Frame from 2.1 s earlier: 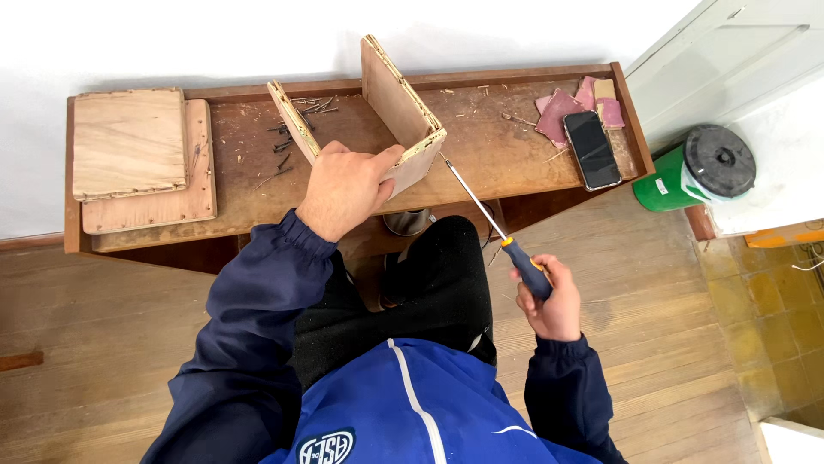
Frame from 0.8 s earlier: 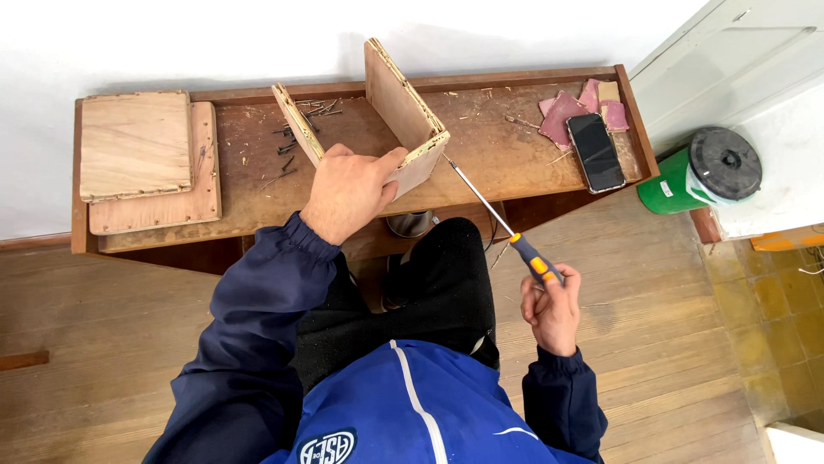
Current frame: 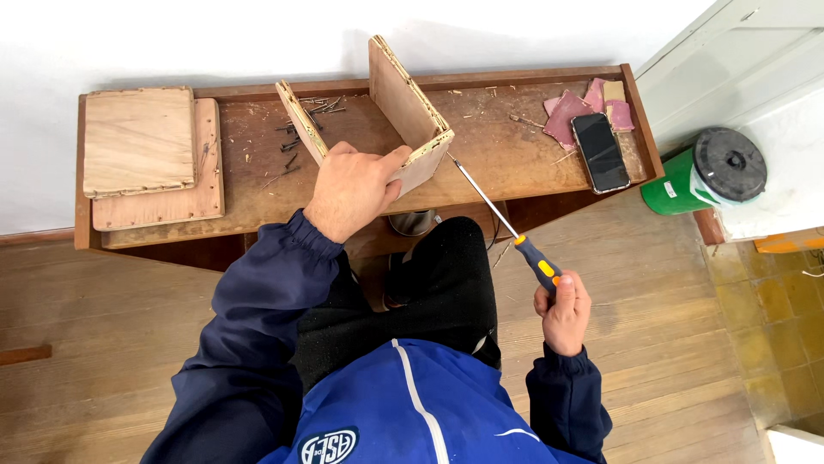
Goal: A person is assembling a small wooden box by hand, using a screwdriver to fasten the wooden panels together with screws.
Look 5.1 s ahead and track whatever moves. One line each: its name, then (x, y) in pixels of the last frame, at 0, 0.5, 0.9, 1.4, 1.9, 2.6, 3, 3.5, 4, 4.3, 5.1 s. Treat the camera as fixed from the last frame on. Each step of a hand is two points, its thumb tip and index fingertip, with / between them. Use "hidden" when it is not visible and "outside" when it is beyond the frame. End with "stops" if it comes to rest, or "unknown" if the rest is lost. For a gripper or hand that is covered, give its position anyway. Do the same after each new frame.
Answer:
right hand: (570, 278)/(546, 281) (542, 284)/(543, 271) (555, 270)/(529, 279) (528, 283)/(535, 267) (522, 271)/(520, 259) (531, 257)/(535, 246) (528, 258)/(532, 264) (538, 248)/(530, 251) (536, 258)/(538, 251) (533, 251)/(529, 252) (527, 248)/(544, 237)

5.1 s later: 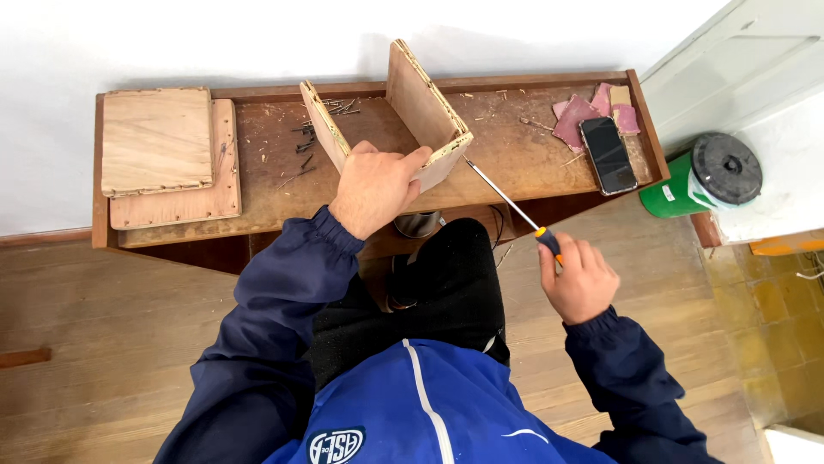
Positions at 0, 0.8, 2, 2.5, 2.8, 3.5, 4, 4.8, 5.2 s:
screwdriver with gray and orange handle: (538, 231) (528, 239) (531, 234) (526, 235) (523, 237) (520, 238) (520, 237) (519, 236) (534, 222)
right hand: (540, 246)/(558, 236) (543, 249)/(526, 257) (531, 253)/(539, 243) (531, 254)/(532, 246) (539, 239)/(535, 240) (522, 254)/(515, 251) (519, 258)/(515, 252) (530, 239)/(522, 245) (528, 236)/(553, 231)

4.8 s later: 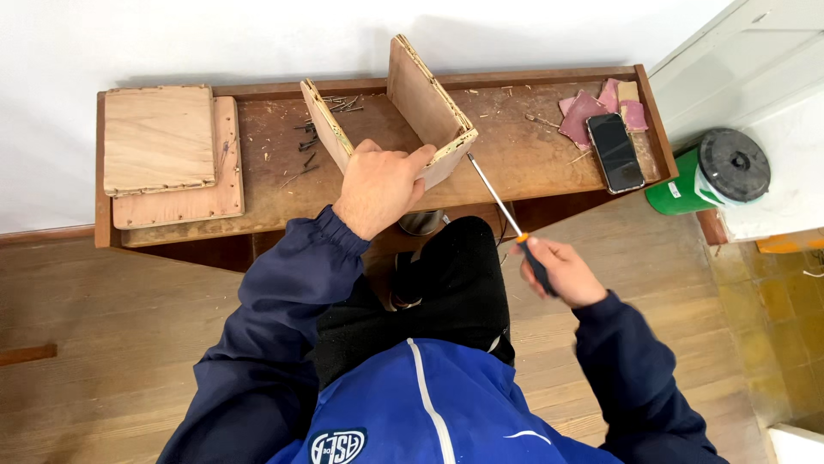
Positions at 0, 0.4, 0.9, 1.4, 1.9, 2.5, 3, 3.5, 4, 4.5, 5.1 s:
screwdriver with gray and orange handle: (521, 236) (537, 222) (535, 221) (533, 226) (528, 229) (529, 228) (521, 233) (524, 233) (535, 255) (547, 283) (518, 272)
left hand: (418, 183)/(430, 155) (418, 183)/(430, 154) (417, 183)/(430, 154) (418, 182)/(430, 155) (419, 181)/(430, 155) (419, 181)/(428, 155) (419, 181)/(430, 155) (417, 181)/(431, 154) (328, 126)/(330, 103) (301, 100)/(302, 103) (299, 117)/(293, 110)
right hand: (533, 239)/(525, 245) (531, 236)/(556, 231) (529, 237)/(551, 232) (526, 241)/(547, 233) (529, 246)/(537, 241) (528, 243)/(534, 239) (531, 226)/(515, 249) (526, 231)/(522, 242) (538, 263)/(523, 264) (549, 289)/(534, 290) (520, 285)/(510, 277)

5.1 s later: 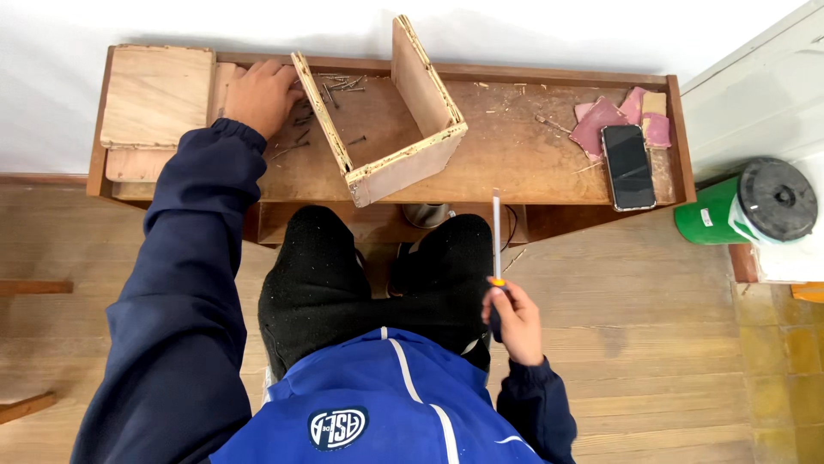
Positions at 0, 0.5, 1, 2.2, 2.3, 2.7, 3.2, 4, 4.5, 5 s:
screwdriver with gray and orange handle: (497, 277) (483, 295) (480, 302) (447, 323) (447, 322) (455, 321) (469, 313) (500, 267) (503, 259) (503, 251)
dark metal screw: hidden hidden hidden (385, 255) (385, 253) (392, 257) (420, 247) (457, 164) stops
left hand: (296, 89)/(291, 81) (289, 81)/(291, 79) (252, 96)/(262, 88) (388, 250)/(392, 246) (388, 249)/(392, 245) (395, 252)/(398, 252) (422, 242)/(423, 241) (466, 173)/(478, 176) (459, 170)/(471, 170) (475, 193)/(483, 196)
right hand: (496, 291)/(488, 281) (482, 308)/(476, 298) (480, 316)/(473, 303) (448, 339)/(448, 317) (448, 338)/(448, 316) (455, 338)/(458, 316) (467, 327)/(476, 308) (496, 285)/(507, 267) (502, 276)/(512, 258) (513, 294)/(529, 259)

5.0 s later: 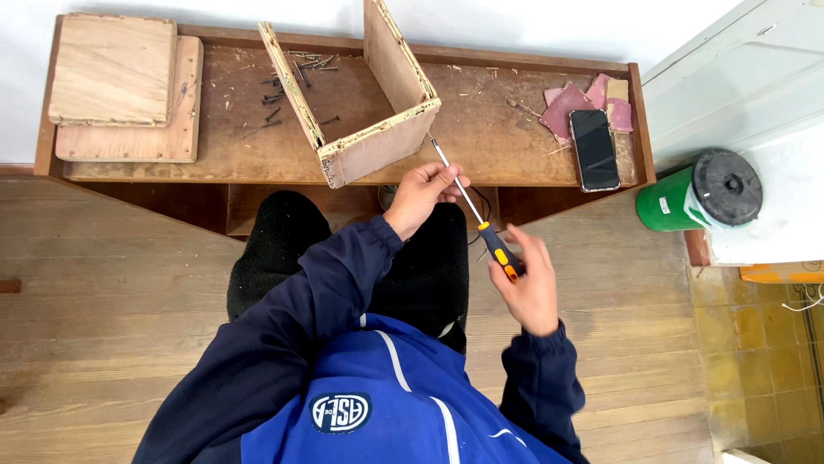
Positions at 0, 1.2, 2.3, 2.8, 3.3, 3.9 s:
left hand: (454, 167)/(462, 171) (469, 192)/(472, 189) (486, 236)/(490, 211) (479, 227)/(479, 206) stops
right hand: (492, 264)/(507, 230) (521, 269)/(501, 266) (492, 272)/(505, 253) (485, 269)/(507, 256) (484, 265)/(498, 253) (490, 261)/(498, 249)

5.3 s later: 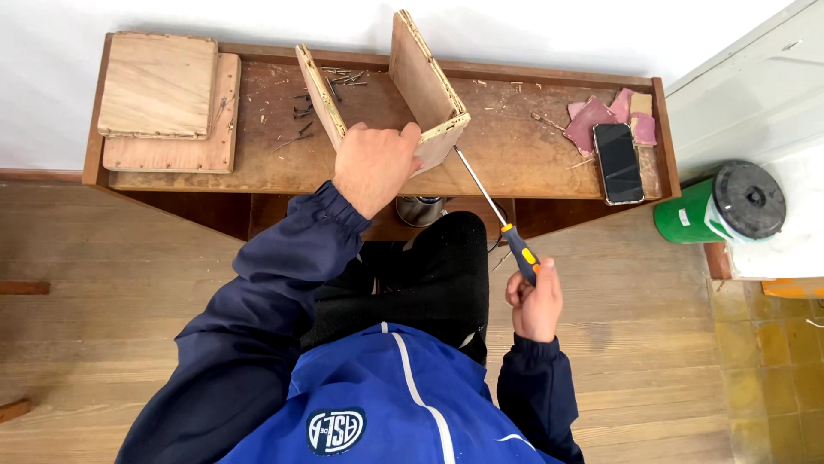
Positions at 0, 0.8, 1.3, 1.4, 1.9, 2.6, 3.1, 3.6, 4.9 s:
screwdriver with gray and orange handle: (505, 226) (538, 238) (539, 156) (538, 145) (530, 139) stops
three-sided plywood box: (390, 107) (395, 110) (401, 121) (404, 125) (424, 137) (508, 251) (495, 224) (513, 199) (426, 138)
smaller square plywood panel: (157, 85) (157, 85) (157, 85) (157, 85) (157, 85) (157, 85) (157, 85) (157, 85) (161, 104)
black screw: (359, 130) (359, 130) (359, 130) (359, 130) (359, 130) (359, 130) (359, 130) (342, 150) (257, 122)
left hand: (417, 162)/(402, 150) (418, 169)/(402, 153) (418, 189)/(406, 177) (420, 194)/(405, 180) (414, 201)/(409, 185) (434, 273)/(445, 253) (362, 123)/(355, 89) (339, 143)/(342, 135) (227, 148)/(171, 111)
right hand: (551, 262)/(530, 263) (569, 280)/(551, 269) (543, 193)/(569, 179) (546, 188)/(570, 171) (500, 190)/(523, 157) (624, 308)/(581, 278) (592, 277)/(558, 268) (641, 249)/(587, 237) (498, 198)/(479, 177)

